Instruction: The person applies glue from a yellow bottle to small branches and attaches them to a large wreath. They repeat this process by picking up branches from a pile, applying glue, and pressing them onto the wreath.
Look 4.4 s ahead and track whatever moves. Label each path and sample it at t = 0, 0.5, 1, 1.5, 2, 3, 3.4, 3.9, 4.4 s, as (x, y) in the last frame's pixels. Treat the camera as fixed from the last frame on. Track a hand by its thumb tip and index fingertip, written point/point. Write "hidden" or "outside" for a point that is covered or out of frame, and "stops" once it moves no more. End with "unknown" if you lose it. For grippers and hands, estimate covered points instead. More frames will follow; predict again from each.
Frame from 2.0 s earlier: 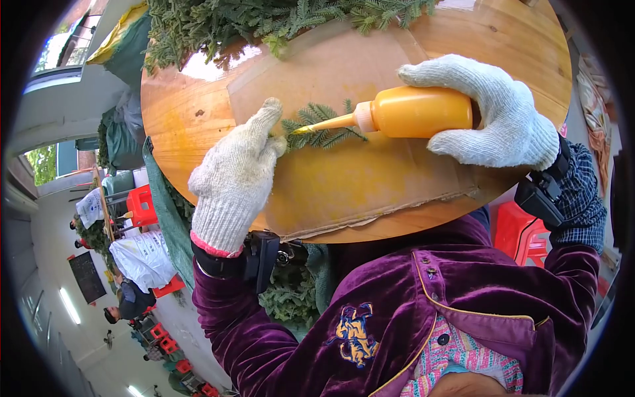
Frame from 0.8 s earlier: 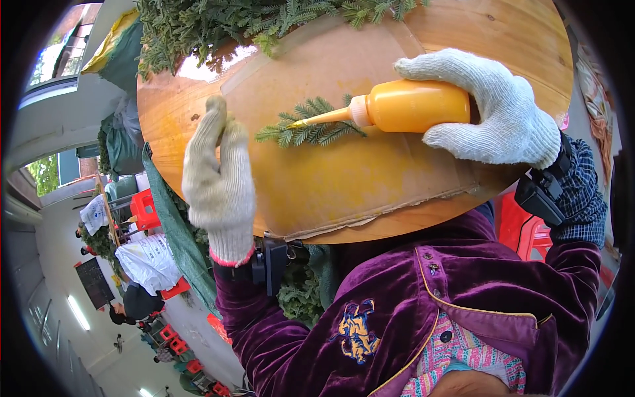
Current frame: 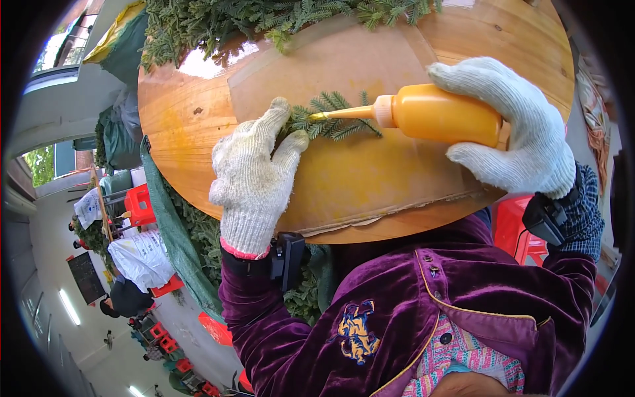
yellow glue bottle: (435, 113) (435, 109) (429, 113) (435, 117) (447, 122) (424, 128) (431, 135) (434, 139) (440, 131)
small green fir sprig: (329, 117) (333, 114) (329, 118) (328, 123) (326, 126) (324, 125) (320, 128) (307, 129) (300, 130)
left hand: (298, 138)/(281, 108) (302, 133)/(285, 105) (296, 137)/(279, 111) (290, 142)/(275, 119) (290, 147)/(269, 118) (299, 134)/(292, 99) (305, 143)/(287, 108) (311, 147)/(278, 112) (305, 148)/(269, 117)
right hand: (465, 149)/(441, 77) (465, 140)/(438, 77) (470, 140)/(429, 85) (479, 147)/(436, 88) (489, 147)/(454, 87) (471, 150)/(428, 98) (472, 156)/(433, 105) (469, 160)/(435, 110) (477, 157)/(444, 101)

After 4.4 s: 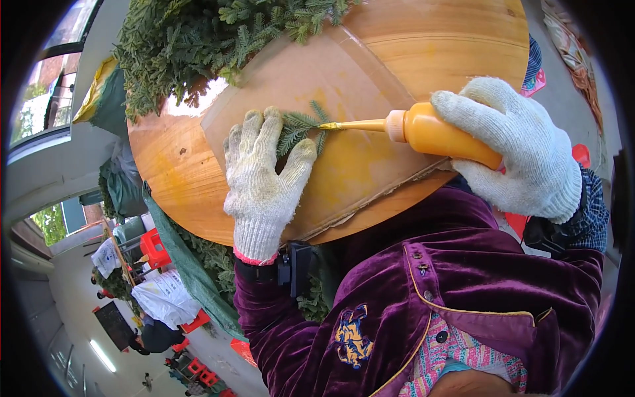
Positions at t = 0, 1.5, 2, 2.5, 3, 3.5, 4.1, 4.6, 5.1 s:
yellow glue bottle: (440, 131) (442, 126) (500, 109) (493, 45) (501, 50) (497, 51) (488, 53) (501, 7) (269, 137)
small green fir sprig: (300, 130) (297, 133) (349, 130) (233, 253) hidden hidden hidden hidden hidden
left hand: (305, 148)/(269, 117) (296, 149)/(265, 122) (333, 145)/(317, 122) (236, 262)/(217, 251) (284, 222)/(246, 209) (284, 224)/(249, 213) (222, 211)/(194, 199) (304, 140)/(279, 101) (285, 126)/(257, 88)
right hand: (476, 157)/(443, 101) (474, 150)/(444, 97) (518, 134)/(493, 93) (517, 53)/(478, 40) (522, 60)/(486, 46) (524, 57)/(481, 47) (522, 67)/(469, 42) (523, 21)/outside (327, 95)/(292, 33)

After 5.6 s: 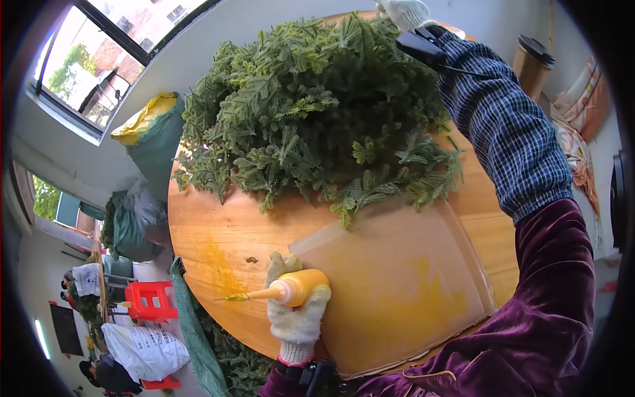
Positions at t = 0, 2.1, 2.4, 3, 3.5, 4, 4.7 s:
yellow glue bottle: (298, 287) (273, 285) (280, 285) (276, 296) (274, 284) (269, 261) (267, 276)
bunch of green fir branches: hidden (360, 204) (276, 165) hidden hidden hidden hidden
left hand: (317, 285)/(270, 257) (281, 281)/(242, 265) (294, 281)/(260, 268) (291, 287)/(243, 273) (291, 276)/(248, 261) (288, 256)/(255, 241) (271, 262)/(256, 255)
right hand: outside (399, 223)/(376, 223) (393, 158)/(341, 124) (282, 183)/(259, 139) (300, 193)/(268, 140) (546, 35)/(477, 2) (452, 279)/(445, 262)

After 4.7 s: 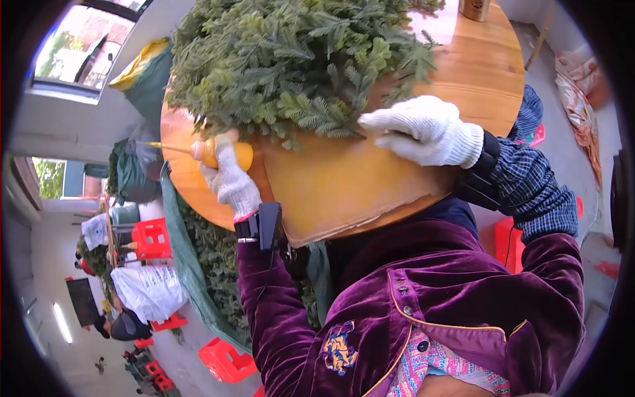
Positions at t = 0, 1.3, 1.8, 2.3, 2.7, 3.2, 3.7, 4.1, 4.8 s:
yellow glue bottle: (220, 154) (221, 157) (218, 153) (213, 146) (221, 151) (225, 152) (225, 158) (226, 159) (246, 170)
short green fir twig: hidden hidden hidden (437, 73) (436, 73) (435, 54) (434, 38) (452, 48) (448, 42)
left hand: (220, 137)/(214, 139) (218, 142)/(213, 143) (211, 140)/(209, 141) (215, 142)/(202, 131) (213, 138)/(204, 138) (217, 138)/(207, 138) (217, 147)/(207, 145) (217, 156)/(209, 151) (235, 167)/(211, 148)
right hand: (386, 147)/(370, 122) (411, 115)/(402, 108) outside/(429, 4) (476, 78)/(462, 66) (456, 78)/(456, 53) (411, 47)/(415, 23) (441, 32)/(442, 22) (462, 23)/(463, 10) (374, 176)/(347, 113)

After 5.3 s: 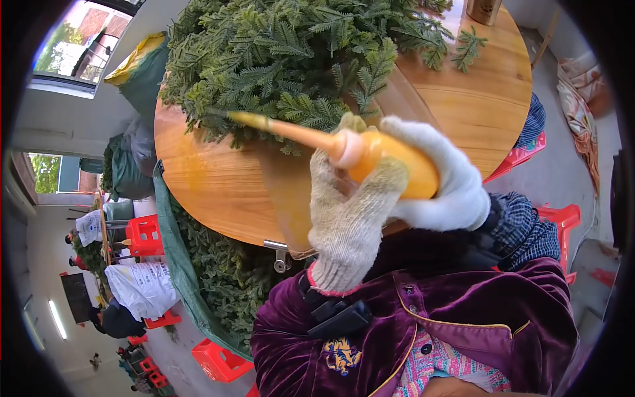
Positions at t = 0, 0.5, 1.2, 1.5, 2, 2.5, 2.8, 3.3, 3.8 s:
yellow glue bottle: (382, 161) (449, 120) (450, 144) (447, 145) (450, 140) (448, 159) (429, 138) (410, 137) (413, 143)
flat green fir sprig: (312, 111) (312, 111) (312, 111) (340, 122) (324, 150) (315, 173) (319, 175) stops
left hand: (381, 169)/(337, 129) (284, 134)/(302, 79) (287, 125)/(301, 82) (297, 122)/(316, 82) (284, 176)/(291, 139) (279, 207)/(260, 163) (308, 208)/(279, 165) (315, 209)/(274, 163) (319, 206)/(278, 164)
right hand: (388, 223)/(391, 117) (453, 154)/(454, 94) (458, 180)/(457, 120) (453, 180)/(455, 119) (456, 173)/(457, 119) (467, 185)/(453, 113) (453, 169)/(422, 107) (432, 163)/(398, 111) (434, 170)/(403, 119)

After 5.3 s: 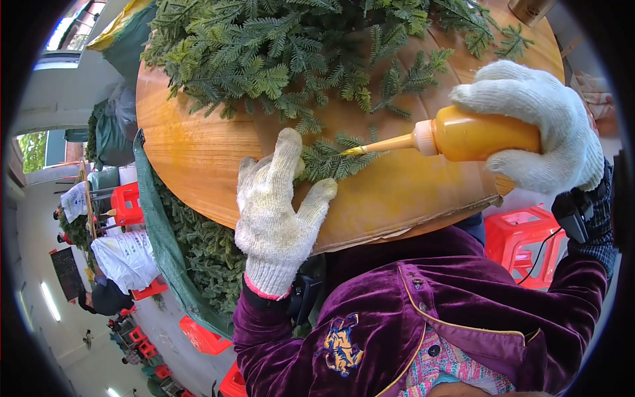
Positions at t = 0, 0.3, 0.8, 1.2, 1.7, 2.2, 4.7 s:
yellow glue bottle: (476, 134) (459, 135) (448, 131) (466, 134) (490, 141) (497, 142) (484, 74)
left hand: (324, 189)/(285, 135) (328, 188)/(288, 132) (329, 189)/(289, 130) (328, 187)/(299, 133) (318, 188)/(293, 137) (306, 184)/(287, 136) (251, 268)/(232, 253)
right hand: (504, 150)/(466, 98) (490, 158)/(443, 93) (478, 147)/(432, 91) (495, 147)/(455, 92) (515, 154)/(486, 97) (516, 173)/(498, 112) (502, 88)/(452, 63)

